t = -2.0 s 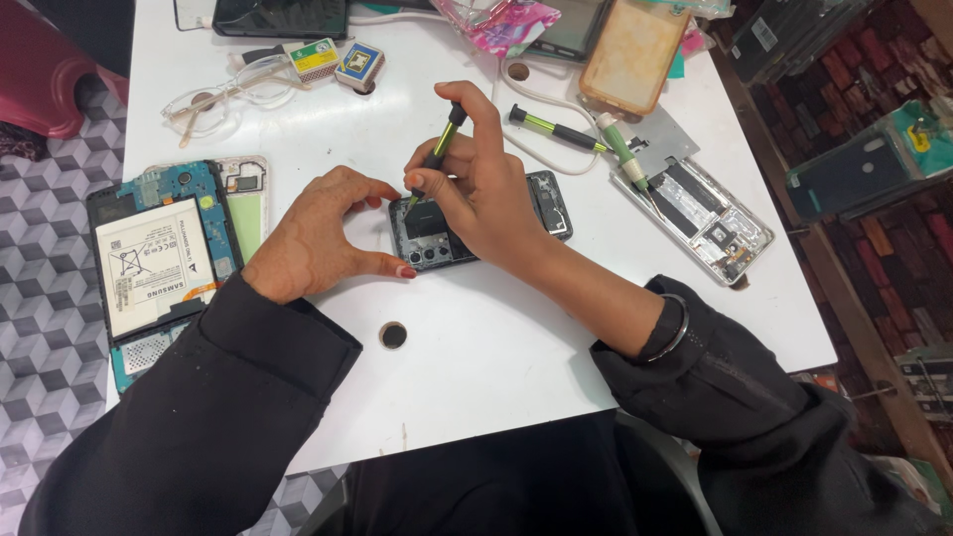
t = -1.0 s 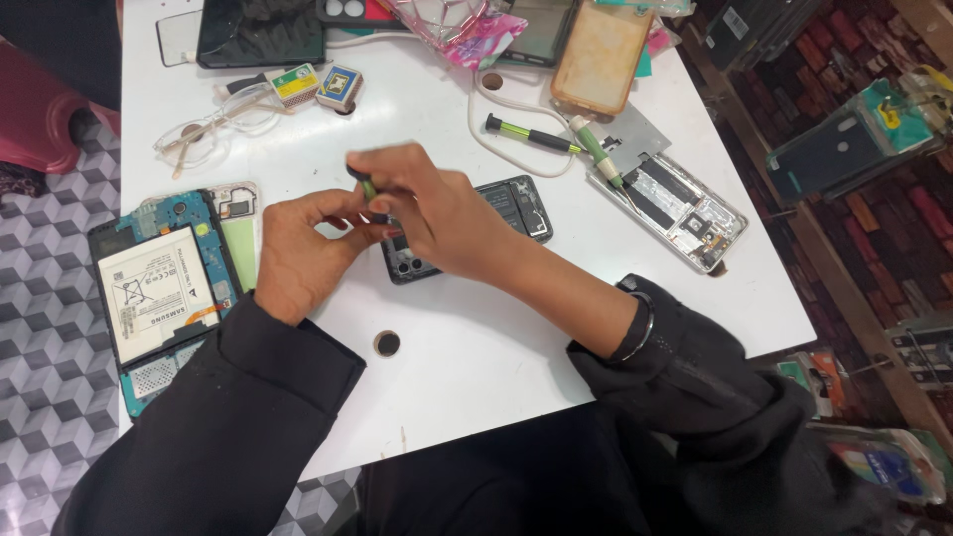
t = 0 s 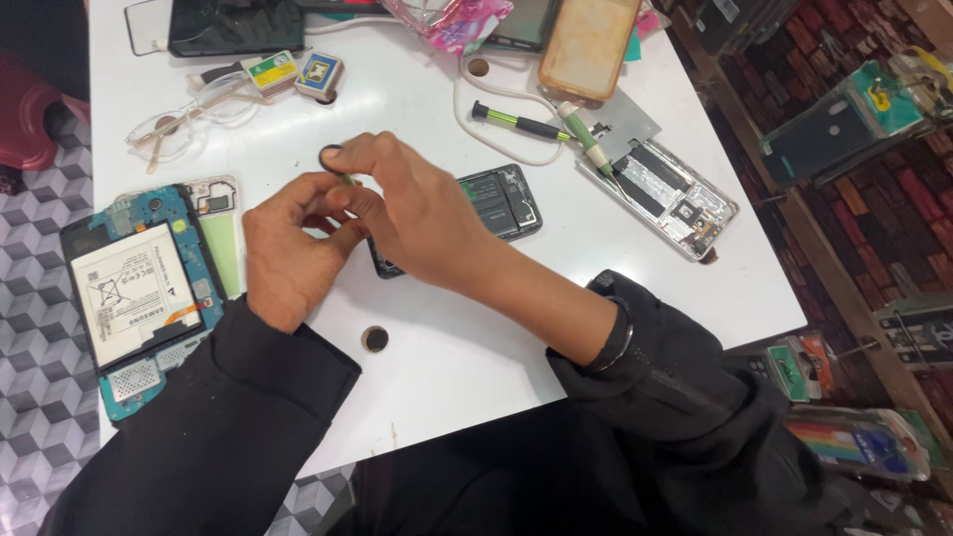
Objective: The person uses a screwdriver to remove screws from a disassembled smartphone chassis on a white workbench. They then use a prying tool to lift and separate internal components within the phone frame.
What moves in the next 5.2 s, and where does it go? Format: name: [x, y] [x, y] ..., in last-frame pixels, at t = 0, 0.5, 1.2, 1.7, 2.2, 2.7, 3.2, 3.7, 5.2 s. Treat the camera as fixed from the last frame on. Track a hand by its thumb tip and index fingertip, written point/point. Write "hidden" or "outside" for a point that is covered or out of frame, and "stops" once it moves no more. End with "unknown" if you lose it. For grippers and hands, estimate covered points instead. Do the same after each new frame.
left hand: [364, 221]/[351, 185] [358, 222]/[354, 178] [350, 219]/[354, 179] [357, 215]/[358, 179] [362, 211]/[363, 179] [369, 212]/[359, 177] [376, 224]/[361, 201] [371, 216]/[366, 175] [353, 232]/[366, 191]
right hand: [345, 187]/[347, 157] [350, 189]/[345, 160] [345, 193]/[348, 162] [361, 194]/[348, 147] [336, 206]/[338, 146] [352, 194]/[334, 155] [361, 183]/[347, 136] [356, 199]/[332, 152] [355, 221]/[360, 144]

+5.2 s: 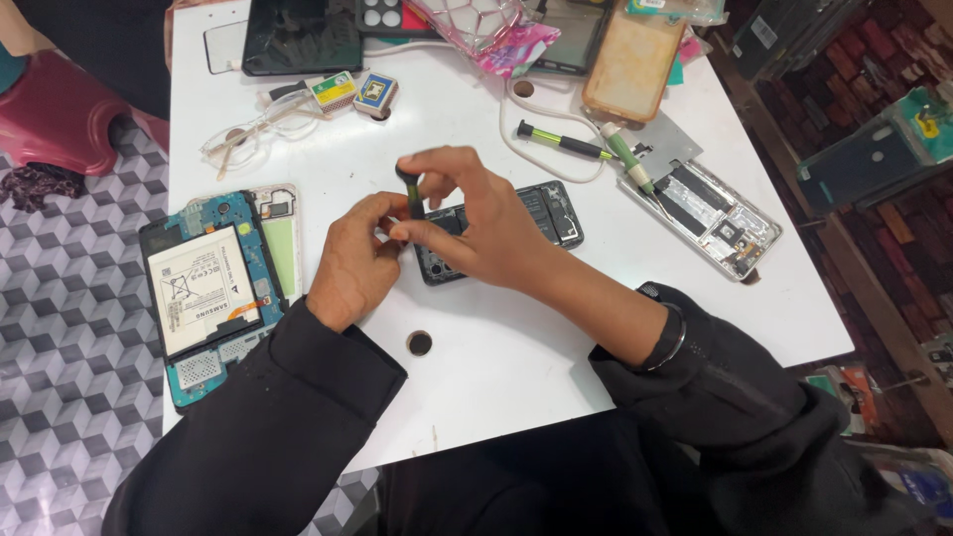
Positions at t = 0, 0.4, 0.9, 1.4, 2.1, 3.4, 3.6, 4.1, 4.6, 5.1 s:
green and black precision screwdriver: [414, 199] [429, 173] [441, 164] [443, 165] [444, 167] [441, 170] [440, 170] [437, 170] [430, 177] [410, 195]
left hand: [394, 243]/[409, 205] [408, 240]/[409, 209] [407, 243]/[410, 213] [312, 229]/[334, 171] [319, 234]/[345, 182] [359, 224]/[367, 209] [367, 223]/[380, 207] [383, 217]/[387, 217] [378, 226]/[379, 213] [387, 214]/[395, 200]
right hand: [402, 233]/[412, 162] [429, 197]/[437, 123] [422, 191]/[456, 108] [427, 189]/[434, 120] [429, 193]/[435, 117] [427, 195]/[432, 119] [427, 196]/[432, 120] [425, 194]/[428, 119] [420, 202]/[420, 136] [400, 211]/[386, 160]

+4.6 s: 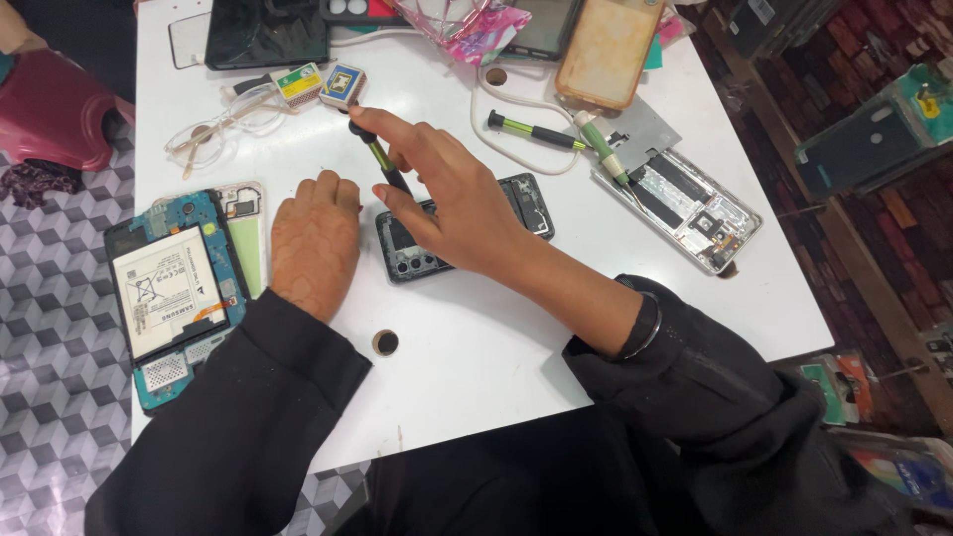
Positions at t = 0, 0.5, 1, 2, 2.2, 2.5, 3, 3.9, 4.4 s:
green and black precision screwdriver: [386, 164] [367, 183] [399, 188] [416, 206] [407, 210] [405, 206] [413, 200] [456, 145] [456, 147]
left hand: [350, 216]/[350, 202] [356, 203]/[362, 188] [358, 187]/[368, 198] [382, 220]/[386, 217] [382, 219]/[388, 222] [382, 216]/[390, 220] [377, 213]/[378, 212] unknown
right hand: [379, 190]/[369, 121] [358, 200]/[339, 147] [362, 209]/[365, 175] [402, 217]/[392, 206] [412, 211]/[390, 206] [410, 213]/[393, 203] [414, 202]/[398, 185] [407, 163]/[408, 163] [409, 163]/[409, 166]

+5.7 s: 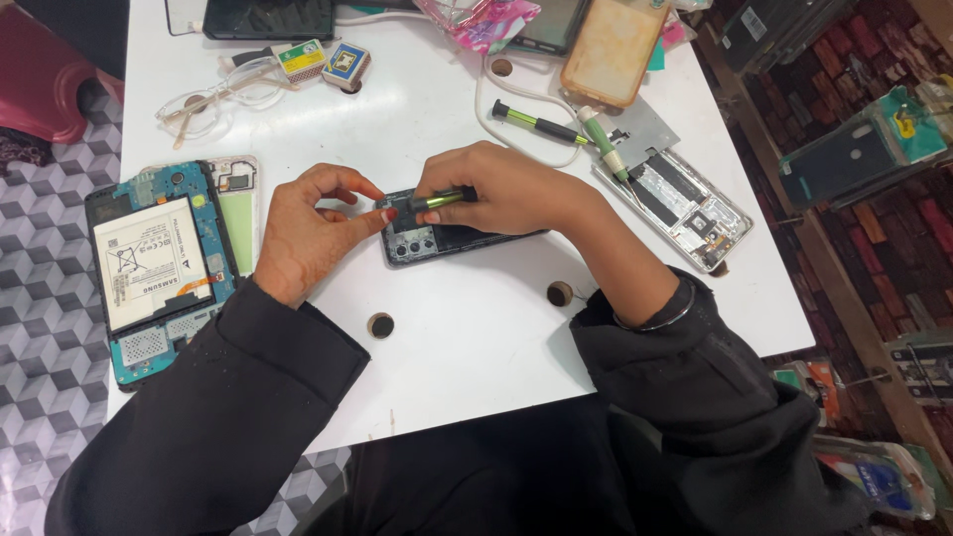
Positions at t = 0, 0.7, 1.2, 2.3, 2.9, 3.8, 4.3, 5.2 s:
green and black precision screwdriver: [450, 198] [471, 182] [550, 85] [521, 143] [447, 209] [450, 206] [448, 212] [452, 217]
black disassembled smartphone chassis: [469, 219] [463, 215] [444, 195] [433, 189] [437, 198] stops
left hand: [390, 219]/[377, 204] [415, 278]/[401, 192] [395, 255]/[373, 184] [389, 251]/[360, 181] [361, 221]/[326, 150] [302, 174]/[272, 139] [386, 272]/[369, 173] [398, 273]/[396, 212]
right hand: [427, 225]/[424, 215] [454, 208]/[448, 197] [532, 91]/[528, 75] [492, 161]/[488, 143] [431, 229]/[415, 213] [429, 230]/[421, 218] [429, 237]/[423, 222] [432, 248]/[425, 229]

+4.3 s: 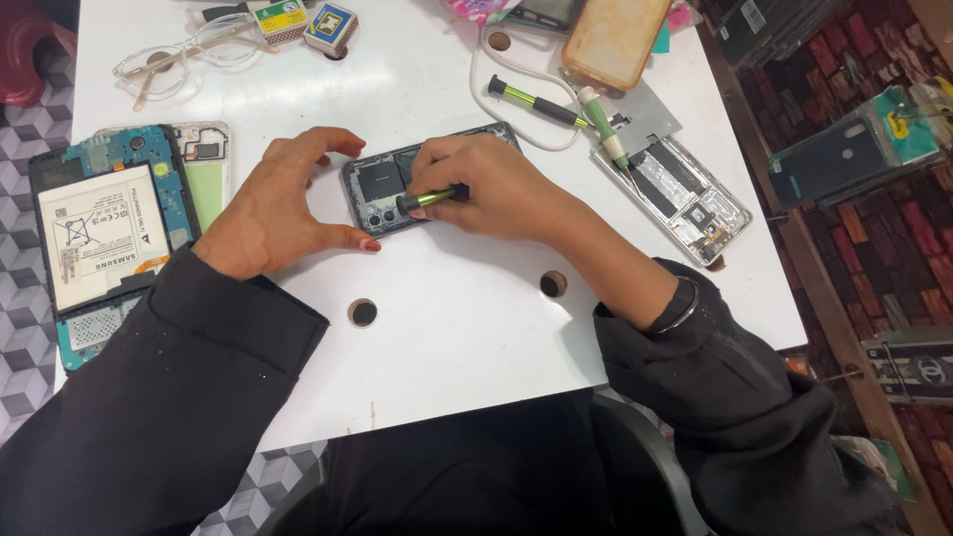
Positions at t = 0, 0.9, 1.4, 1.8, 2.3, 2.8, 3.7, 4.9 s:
green and black precision screwdriver: [441, 195] [444, 200] [439, 202] [438, 205] [419, 212] [443, 173] [443, 184] [479, 138]
left hand: [374, 256]/[358, 150] [386, 256]/[386, 193] [385, 257]/[385, 194] [386, 258]/[386, 192] [387, 257]/[387, 192] [386, 256]/[384, 195] [398, 206]/[401, 193] [402, 217]/[408, 212]
right hand: [421, 220]/[415, 205] [423, 232]/[416, 211] [422, 231]/[415, 207] [419, 231]/[415, 209] [423, 224]/[415, 210] [415, 195]/[421, 193] [416, 200]/[418, 216] [448, 124]/[420, 125]

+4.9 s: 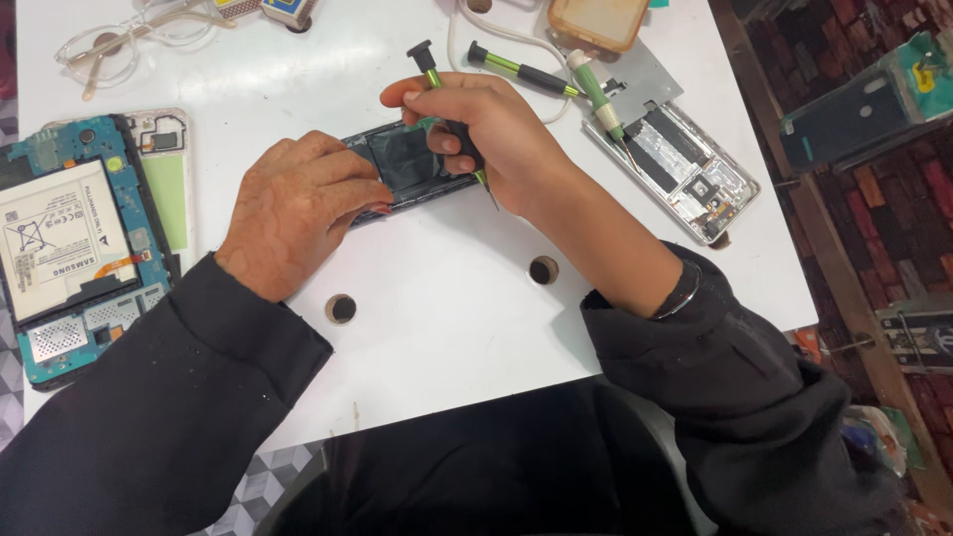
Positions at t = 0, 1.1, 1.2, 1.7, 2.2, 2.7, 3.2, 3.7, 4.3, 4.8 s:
green and black precision screwdriver: [451, 116] [428, 133] [425, 139] [424, 142] stops
left hand: [376, 204]/[381, 198] [347, 172]/[352, 159] [346, 168]/[351, 156] [350, 169]/[352, 158] [352, 172]/[352, 161] [351, 175]/[354, 164] [353, 176]/[353, 166] [357, 175]/[356, 168] stops
right hand: [416, 102]/[389, 105] [389, 184]/[402, 158] [384, 201]/[400, 163] [384, 208]/[396, 165] [388, 207]/[398, 168] [393, 204]/[398, 170] [399, 200]/[397, 171] [395, 208]/[398, 173] [387, 219]/[399, 176] [398, 202]/[399, 173]

